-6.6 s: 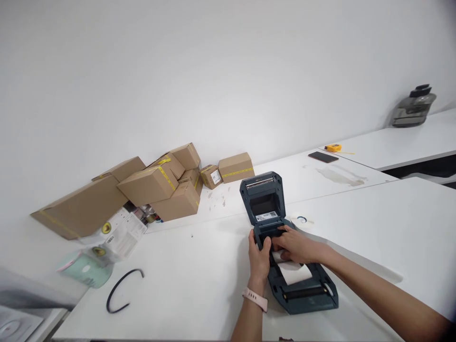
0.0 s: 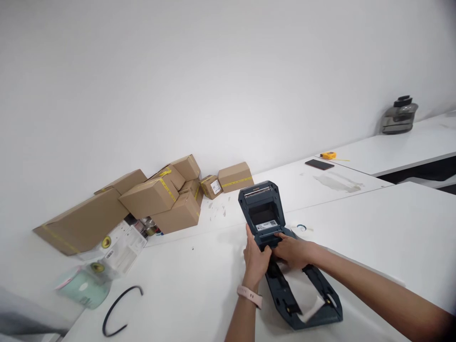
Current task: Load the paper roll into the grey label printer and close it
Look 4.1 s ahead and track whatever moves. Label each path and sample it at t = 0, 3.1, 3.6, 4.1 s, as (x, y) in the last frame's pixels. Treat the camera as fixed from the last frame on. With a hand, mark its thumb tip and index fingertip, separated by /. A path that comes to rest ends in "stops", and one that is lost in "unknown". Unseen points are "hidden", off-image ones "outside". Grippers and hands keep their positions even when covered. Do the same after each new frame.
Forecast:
large white label roll: (302, 231) (278, 255) stops
small white paper roll: (284, 265) hidden (333, 244) (333, 244)
right hand: (289, 262)/(284, 267) (293, 275)/(268, 252) unknown

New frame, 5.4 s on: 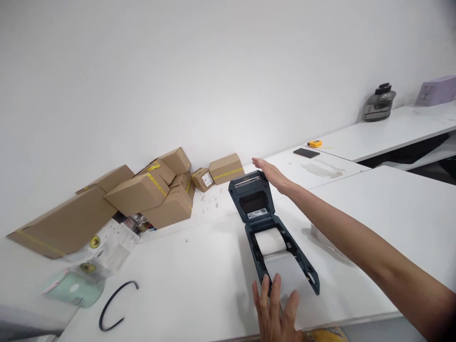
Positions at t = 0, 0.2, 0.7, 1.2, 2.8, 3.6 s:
grey label printer: (273, 242) (273, 244) (275, 255) stops
left hand: (292, 321)/(298, 299) (290, 312)/(307, 307) (294, 318)/(306, 315) (285, 305)/(276, 278) (249, 285)/(248, 275) (251, 267)/(247, 250)
right hand: (257, 159)/(250, 161) (253, 168)/(246, 177) (300, 270)/(284, 258) (312, 281)/(291, 264) (292, 276)/(279, 261) (305, 267)/(292, 239)

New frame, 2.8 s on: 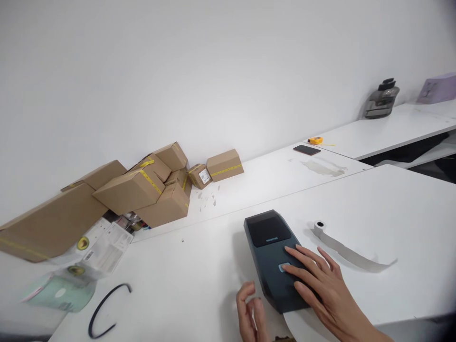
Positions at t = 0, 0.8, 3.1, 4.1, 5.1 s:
grey label printer: (279, 260) (281, 259) (277, 249) stops
large white label roll: hidden hidden (313, 218) (294, 212) (294, 215)
small white paper roll: (320, 228) (320, 228) hidden hidden (273, 253)
left hand: (251, 295)/(249, 282) (254, 276)/(249, 254) (252, 238)/(243, 227) (253, 237)/(245, 228) (252, 238)/(248, 229)
right hand: (298, 285)/(284, 268) (313, 276)/(298, 244) (320, 230)/(295, 210) (297, 222)/(286, 205) (277, 258)/(276, 255)

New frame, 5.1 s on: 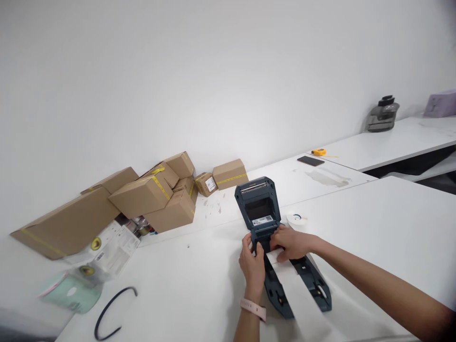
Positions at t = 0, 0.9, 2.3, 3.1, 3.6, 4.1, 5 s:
grey label printer: (281, 255) (283, 257) (286, 264) (286, 264) (287, 264) (286, 263) (284, 260)
left hand: (257, 243)/(253, 235) (275, 283)/(273, 258) (316, 334)/(322, 334) (292, 325)/(282, 306) (308, 320)/outside (260, 308)/(265, 305) (259, 241)/(250, 231)
right hand: (282, 263)/(281, 260) (284, 259)/(284, 261) (321, 295)/(303, 274) (327, 293)/(304, 273) (330, 295)/(308, 274) (302, 283)/(288, 273) (275, 193)/(270, 183)

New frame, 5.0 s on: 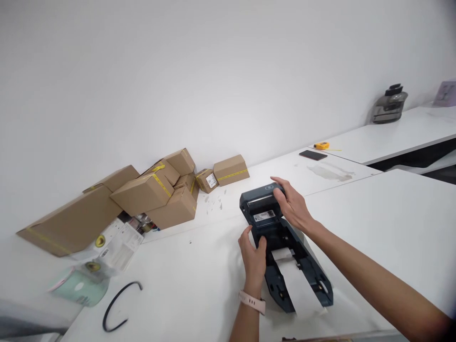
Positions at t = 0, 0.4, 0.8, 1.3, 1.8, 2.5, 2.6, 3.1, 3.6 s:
large white label roll: (299, 217) (299, 217) (299, 217) (299, 217) (299, 217) (299, 215) (300, 211) (275, 242) (275, 250)
small white paper roll: (282, 255) (282, 255) (282, 256) (285, 256) (329, 239) (323, 237) stops
right hand: (275, 189)/(271, 178) (276, 190)/(272, 184) (276, 251)/(278, 259) (288, 262)/(284, 259) (331, 239)/(320, 234) (302, 224)/(292, 210) (302, 218)/(294, 206) (290, 260)/(267, 238) (290, 269)/(266, 244)

